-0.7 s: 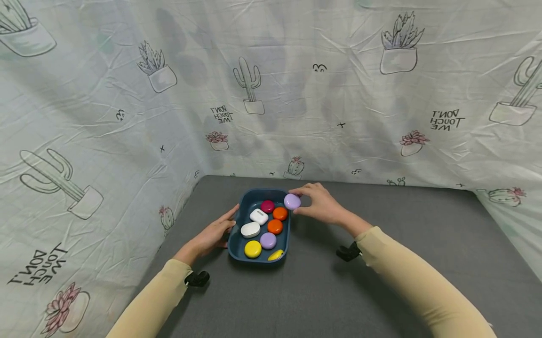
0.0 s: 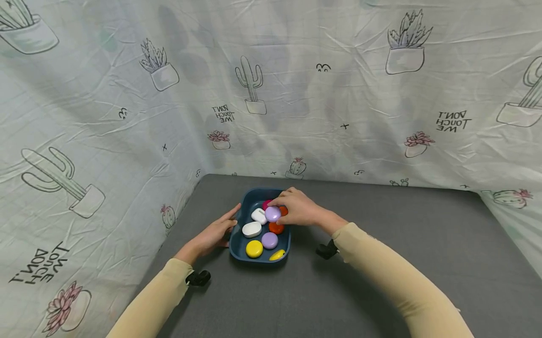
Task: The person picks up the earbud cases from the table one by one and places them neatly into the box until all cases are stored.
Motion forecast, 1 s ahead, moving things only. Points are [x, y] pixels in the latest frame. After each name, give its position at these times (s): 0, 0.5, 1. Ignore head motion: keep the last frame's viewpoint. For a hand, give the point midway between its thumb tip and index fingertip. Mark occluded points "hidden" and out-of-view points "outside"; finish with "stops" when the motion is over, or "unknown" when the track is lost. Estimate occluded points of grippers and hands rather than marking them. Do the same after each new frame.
round lavender earbud case: [273, 214] [268, 227] [268, 227]
right hand: [270, 216] [272, 211] [286, 209]

